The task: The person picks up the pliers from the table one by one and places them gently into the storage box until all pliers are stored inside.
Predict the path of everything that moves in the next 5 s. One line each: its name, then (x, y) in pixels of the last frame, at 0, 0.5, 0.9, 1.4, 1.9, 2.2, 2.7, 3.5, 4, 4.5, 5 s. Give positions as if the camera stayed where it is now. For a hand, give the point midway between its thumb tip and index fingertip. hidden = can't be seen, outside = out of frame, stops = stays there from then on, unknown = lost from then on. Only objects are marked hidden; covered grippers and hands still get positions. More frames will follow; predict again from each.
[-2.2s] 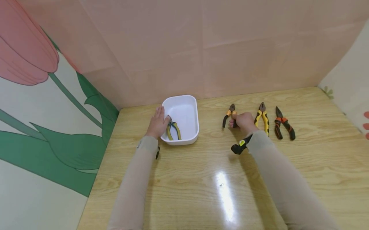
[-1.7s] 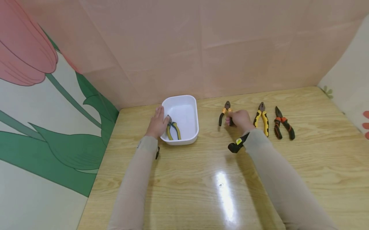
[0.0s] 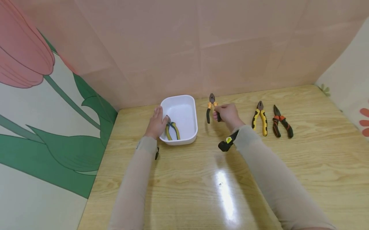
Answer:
orange and black pliers: (212, 105) (209, 106) (205, 106) (199, 107) (192, 109) (191, 109) (186, 112) (183, 115) (180, 118) (179, 120) (179, 121)
right hand: (222, 108) (219, 108) (215, 109) (208, 110) (202, 111) (200, 111) (196, 114) (192, 118) (190, 121) (190, 123) (192, 126)

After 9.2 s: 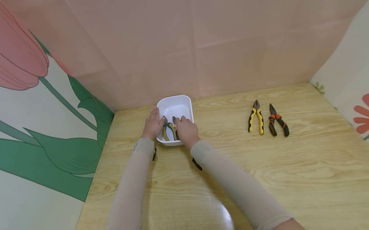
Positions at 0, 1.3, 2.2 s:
right hand: (184, 124) (190, 117) (217, 108)

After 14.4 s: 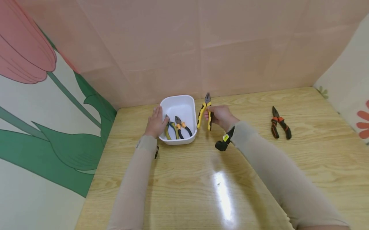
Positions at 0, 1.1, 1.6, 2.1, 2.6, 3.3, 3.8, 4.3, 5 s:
yellow and black combination pliers: (206, 107) (192, 111) (189, 112) (187, 113) (185, 115) (184, 117) (182, 119) (183, 121) (182, 122)
right hand: (213, 109) (199, 112) (198, 113) (196, 114) (194, 117) (194, 118) (194, 120) (193, 122) (191, 124)

